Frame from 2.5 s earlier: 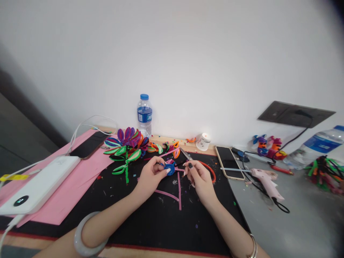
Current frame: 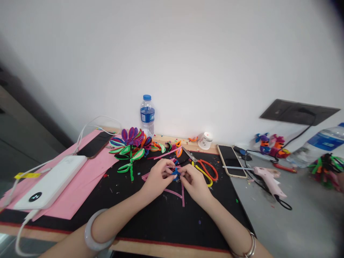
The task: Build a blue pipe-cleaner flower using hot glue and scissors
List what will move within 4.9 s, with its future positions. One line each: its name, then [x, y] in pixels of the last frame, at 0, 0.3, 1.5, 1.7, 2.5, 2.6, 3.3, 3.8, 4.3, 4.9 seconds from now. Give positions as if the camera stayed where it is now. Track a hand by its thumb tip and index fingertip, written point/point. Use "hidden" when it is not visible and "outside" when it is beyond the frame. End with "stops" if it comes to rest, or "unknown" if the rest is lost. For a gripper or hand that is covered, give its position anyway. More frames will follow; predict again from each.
blue pipe-cleaner flower piece: [176, 172] [177, 171] [174, 166] [175, 167] [177, 173] [177, 172] [172, 167] [173, 166] [172, 167] [174, 170]
left hand: [176, 175]/[175, 167] [176, 175]/[175, 171] [173, 166]/[174, 161] [173, 166]/[174, 161] [178, 172]/[178, 167] [178, 171]/[178, 167] [173, 165]/[172, 163] [173, 165]/[171, 162] [174, 166]/[172, 163] [177, 169]/[176, 165]
right hand: [183, 176]/[178, 174] [183, 176]/[179, 173] [183, 177]/[180, 165] [183, 174]/[180, 168] [186, 171]/[183, 173] [186, 171]/[183, 172] [220, 156]/[229, 150] [223, 159]/[234, 155] [207, 157]/[202, 156] [192, 165]/[189, 171]

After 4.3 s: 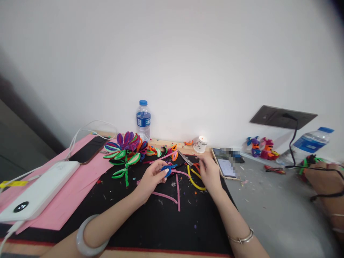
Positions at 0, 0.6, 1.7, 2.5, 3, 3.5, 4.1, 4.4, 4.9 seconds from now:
blue pipe-cleaner flower piece: [167, 171] [169, 174] [171, 177] [171, 177] [172, 179] [175, 175] [177, 173] stops
left hand: [169, 170]/[168, 166] [172, 173]/[171, 169] [176, 181]/[174, 172] [176, 183]/[174, 170] [176, 186]/[175, 171] [175, 186]/[174, 170] [175, 183]/[174, 170] [173, 181]/[172, 171] [175, 183]/[173, 173]
right hand: [201, 160]/[196, 159] [187, 169]/[184, 174] [182, 171]/[183, 179] [183, 171]/[183, 178] [178, 177]/[178, 176] [180, 173]/[180, 177] [182, 172]/[182, 175] stops

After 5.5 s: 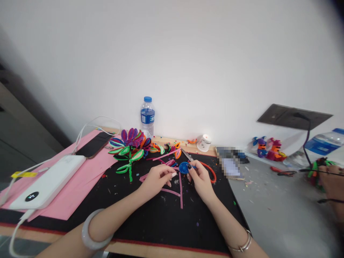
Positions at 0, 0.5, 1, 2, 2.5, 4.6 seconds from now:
blue pipe-cleaner flower piece: [184, 168] [188, 164] [186, 166] [183, 169] [177, 175] [171, 168]
pink hot glue gun: hidden hidden hidden [314, 215] [314, 215] [250, 167]
left hand: [175, 173]/[177, 174] [166, 159]/[165, 164] [164, 159]/[163, 162] [171, 166]/[171, 173] [178, 179]/[180, 167] [173, 168]/[171, 163]
right hand: [189, 166]/[190, 170] [193, 163]/[193, 166] [191, 164]/[191, 168] [188, 166]/[189, 170] [181, 173]/[181, 177] [241, 173]/[240, 172]

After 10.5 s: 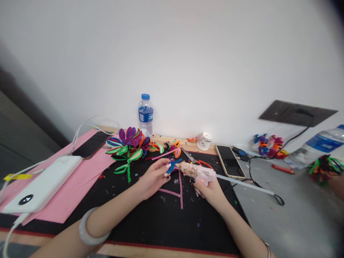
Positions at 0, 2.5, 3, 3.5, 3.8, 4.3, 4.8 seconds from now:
blue pipe-cleaner flower piece: [171, 166] [171, 166] [171, 167] [176, 177] [180, 187] [176, 176] [176, 175]
pink hot glue gun: [201, 173] [243, 160] [273, 175] [263, 177] [265, 182] stops
left hand: [170, 166]/[170, 162] [170, 166]/[169, 164] [170, 165]/[169, 164] [177, 174]/[175, 171] [181, 184]/[179, 181] [175, 173]/[175, 172] [177, 173]/[175, 171]
right hand: [193, 179]/[189, 171] [238, 168]/[244, 163] [264, 180]/[277, 181] [266, 173]/[275, 175] [224, 167]/[220, 166] [188, 171]/[194, 179] [187, 172]/[192, 183]

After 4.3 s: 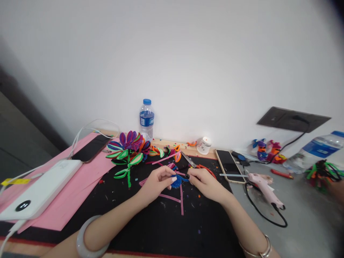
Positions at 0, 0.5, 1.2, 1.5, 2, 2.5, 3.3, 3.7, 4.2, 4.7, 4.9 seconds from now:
right hand: [189, 176]/[195, 185] [187, 177]/[192, 188] [187, 177]/[191, 187] [186, 178]/[190, 187] [185, 178]/[189, 188] [185, 178]/[187, 189] stops

